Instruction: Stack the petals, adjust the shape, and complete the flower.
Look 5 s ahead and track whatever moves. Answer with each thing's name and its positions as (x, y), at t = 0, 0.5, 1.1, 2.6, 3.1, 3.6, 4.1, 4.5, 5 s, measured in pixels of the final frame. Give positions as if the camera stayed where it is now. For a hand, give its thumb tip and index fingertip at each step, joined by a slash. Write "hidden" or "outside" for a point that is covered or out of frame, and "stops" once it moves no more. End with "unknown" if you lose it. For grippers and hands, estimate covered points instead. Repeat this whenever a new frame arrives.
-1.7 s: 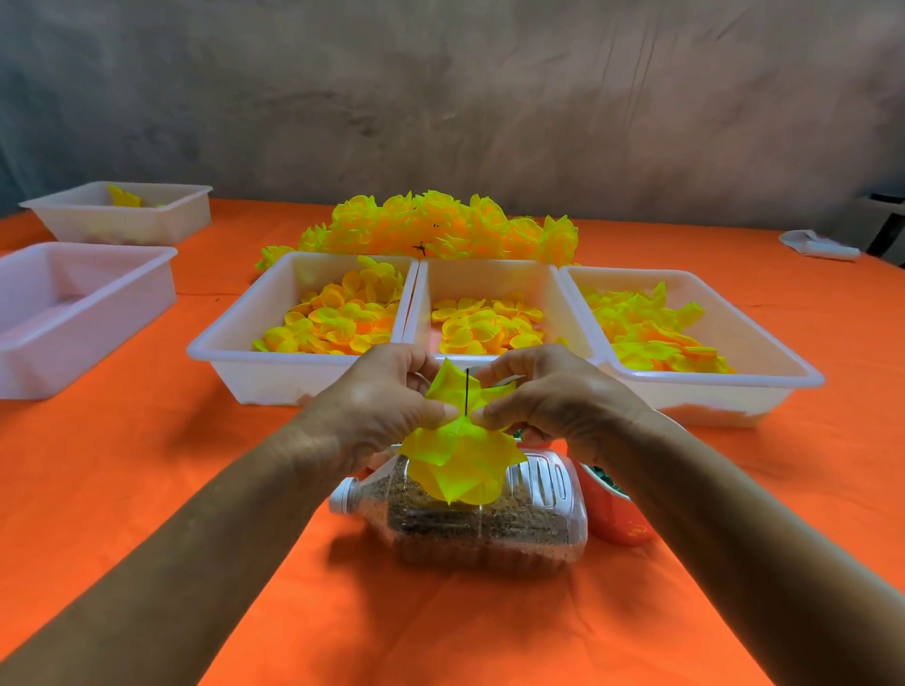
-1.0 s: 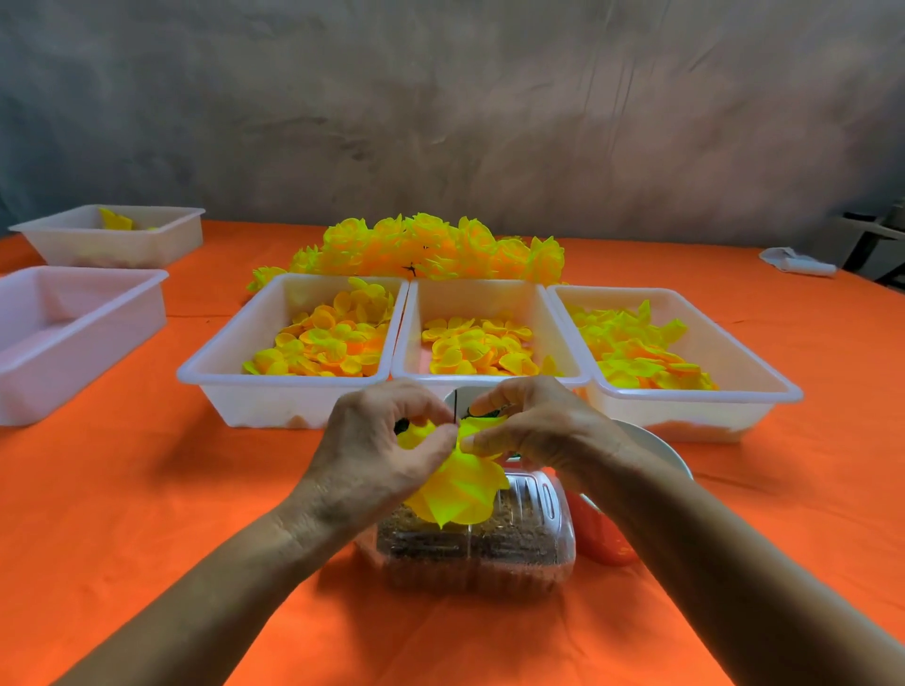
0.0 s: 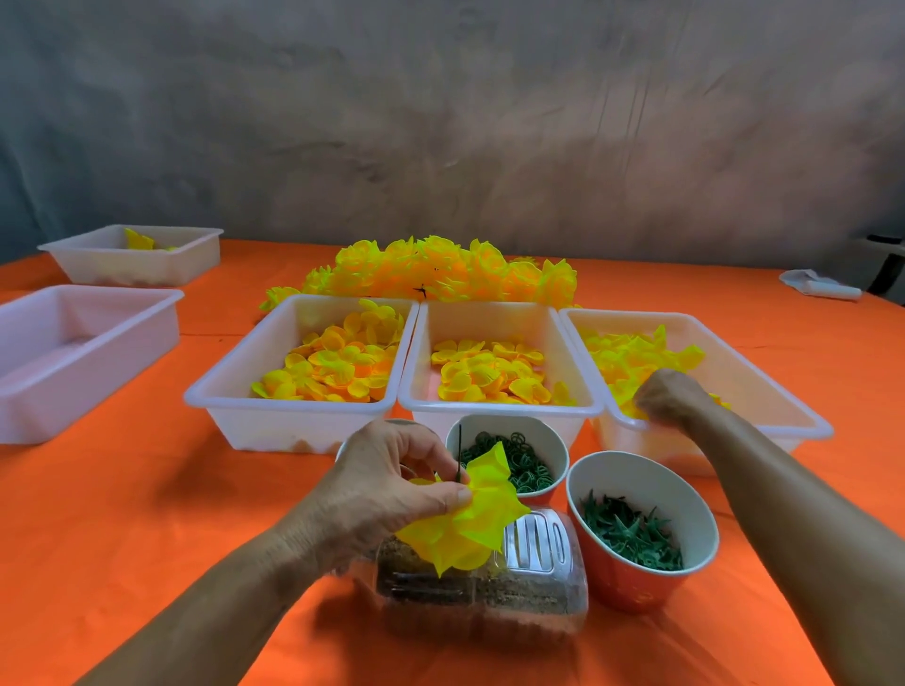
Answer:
yellow fabric rose: (461, 518) (462, 518) (463, 525) (446, 535) stops
yellow fabric petal layer: hidden (650, 366) (589, 362) (495, 394) (467, 408) (466, 413) (463, 425) (462, 433) (461, 450)
left hand: (475, 497)/(466, 486) (473, 495)/(466, 487) (479, 506)/(472, 483) (449, 422)/(456, 404) (456, 410)/(443, 380) (468, 411)/(462, 406) (462, 424)/(458, 418) (459, 425)/(457, 425) (455, 438)/(440, 441)
right hand: (649, 402)/(639, 406) (651, 378)/(664, 360) (596, 336)/(592, 338) (493, 395)/(502, 356) (473, 418)/(471, 377) (463, 417)/(474, 388) (457, 426)/(466, 397) (456, 436)/(464, 405) (458, 447)/(467, 421)

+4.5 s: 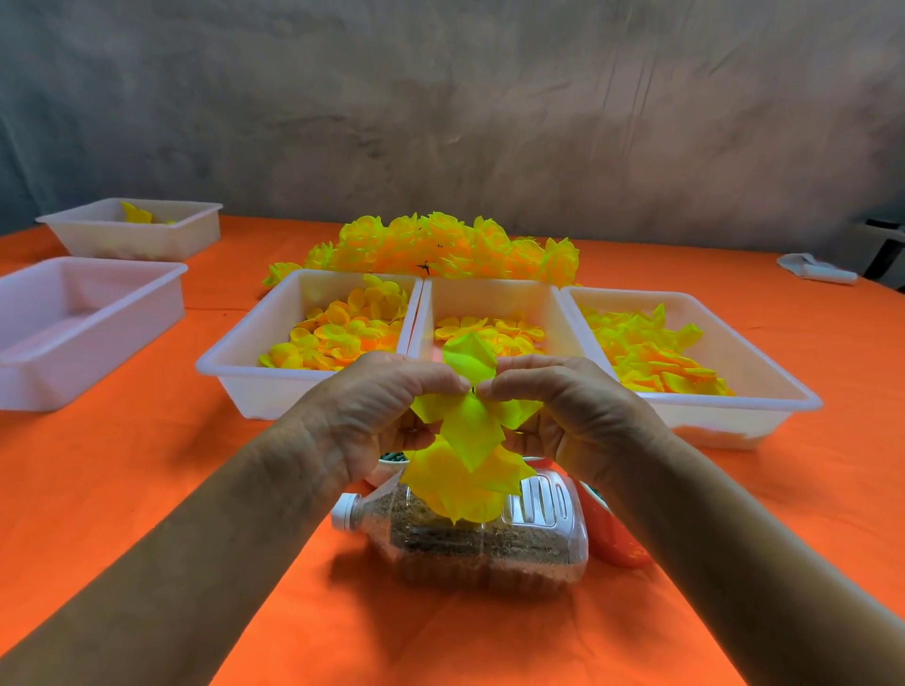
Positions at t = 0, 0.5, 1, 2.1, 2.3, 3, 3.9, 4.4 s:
yellow fabric petal layer: (472, 395) (471, 411) (470, 435) (467, 451) (470, 456) hidden hidden hidden
left hand: (469, 388)/(467, 389) (466, 401)/(451, 403) (461, 424)/(447, 416) (457, 435)/(477, 416) (490, 442)/(476, 435) (481, 449)/(477, 440) stops
right hand: (467, 397)/(475, 368) (469, 407)/(478, 384) (469, 433)/(472, 414) (470, 453)/(483, 418) (473, 452)/(486, 415) (607, 436)/(601, 414) (631, 471)/(635, 472) (625, 417)/(610, 407)

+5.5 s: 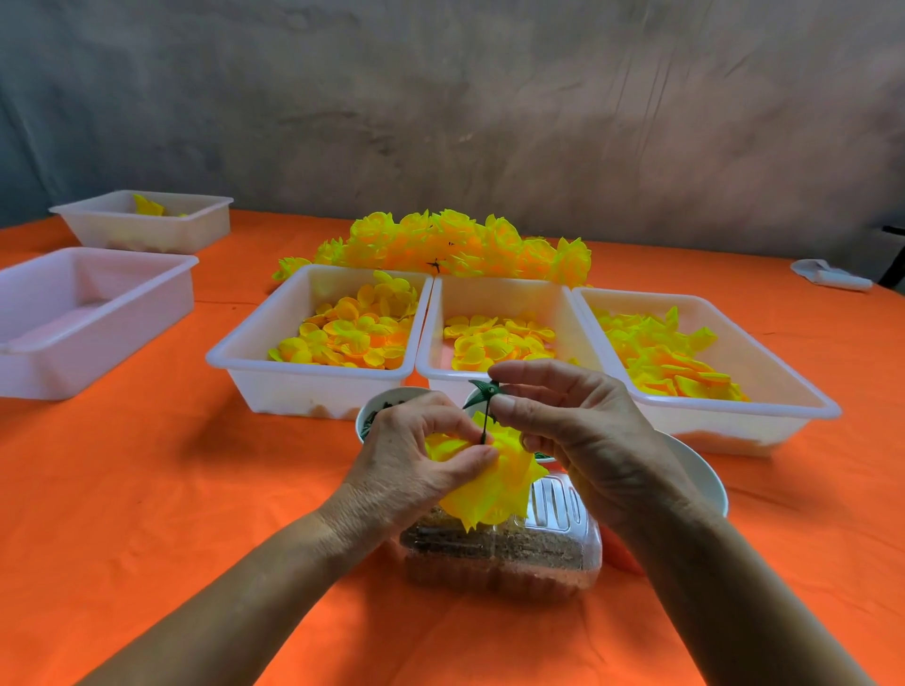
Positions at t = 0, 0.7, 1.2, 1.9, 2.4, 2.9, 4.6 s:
green plastic calyx: (484, 392) (483, 390) (482, 394) (484, 415) (482, 436) (482, 439) (481, 453)
left hand: (496, 448)/(486, 440) (497, 449)/(491, 441) (503, 418)/(499, 404) (489, 423)/(485, 416) (476, 427)/(475, 439) (470, 437)/(471, 450) (472, 449)/(473, 445)
right hand: (491, 409)/(480, 376) (487, 405)/(485, 381) (489, 407)/(479, 381) (485, 423)/(482, 397) (472, 434)/(471, 420) (470, 447)/(472, 436) (474, 452)/(480, 453)

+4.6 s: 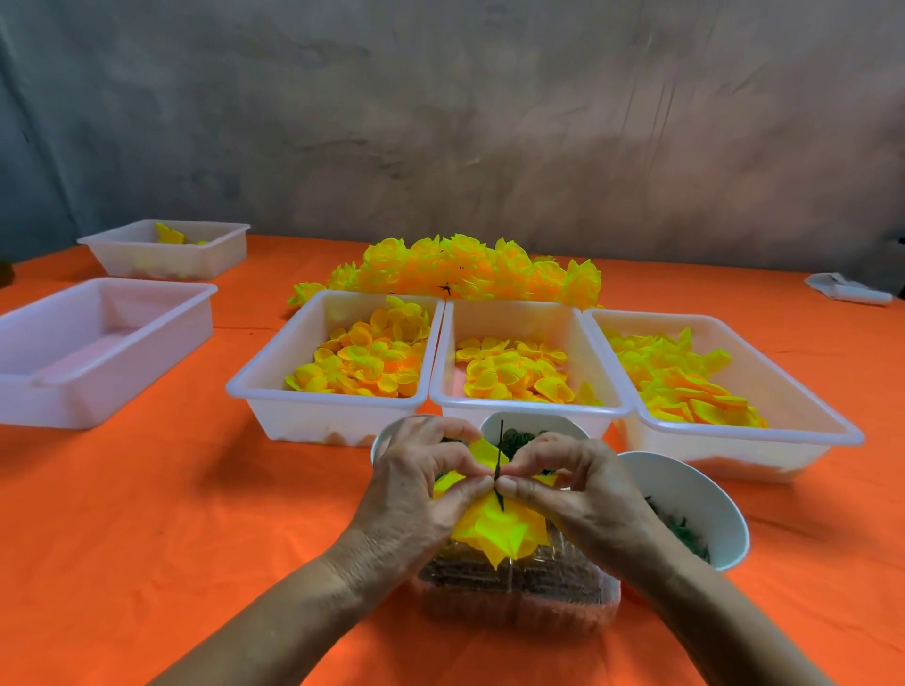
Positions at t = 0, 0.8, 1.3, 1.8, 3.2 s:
left hand: (489, 480)/(489, 476) (491, 488)/(495, 479) (510, 446)/(510, 446) (513, 450)/(509, 452) (512, 450)/(507, 456)
right hand: (492, 485)/(498, 487) (480, 481)/(490, 474) (475, 472)/(491, 478) (480, 468)/(495, 473) (484, 480)/(488, 476)

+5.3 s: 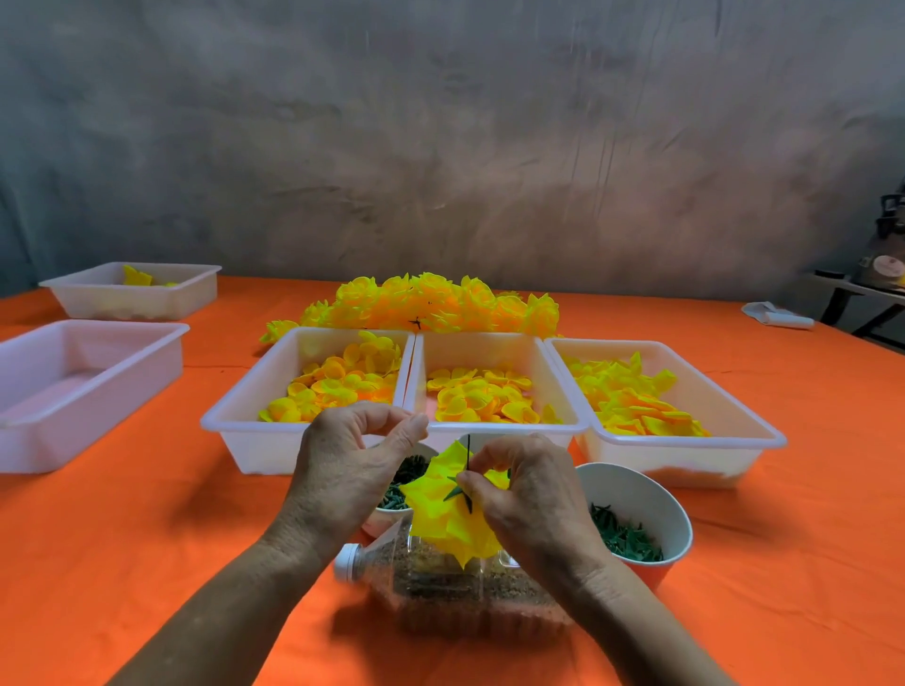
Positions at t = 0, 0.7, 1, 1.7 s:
yellow fabric rose: (455, 506) (465, 401) (462, 335) (492, 322)
green plastic calyx: (462, 492) (473, 385) (473, 324) hidden
left hand: (433, 412)/(427, 437) (427, 326)/(423, 359) (459, 308)/(446, 316) (444, 286)/(438, 284)
right hand: (451, 464)/(457, 469) (465, 362)/(467, 371) (474, 311)/(476, 323) (486, 357)/(481, 349)

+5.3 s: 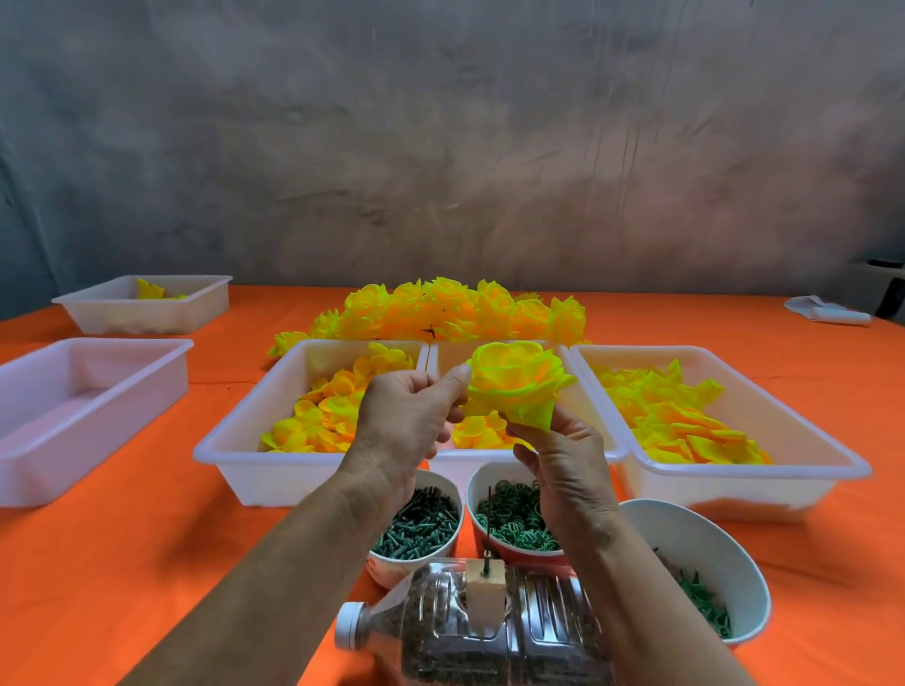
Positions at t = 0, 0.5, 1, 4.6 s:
left hand: (466, 363)/(465, 396) (467, 373)/(465, 381) (457, 367)/(465, 367) (447, 382)/(441, 382)

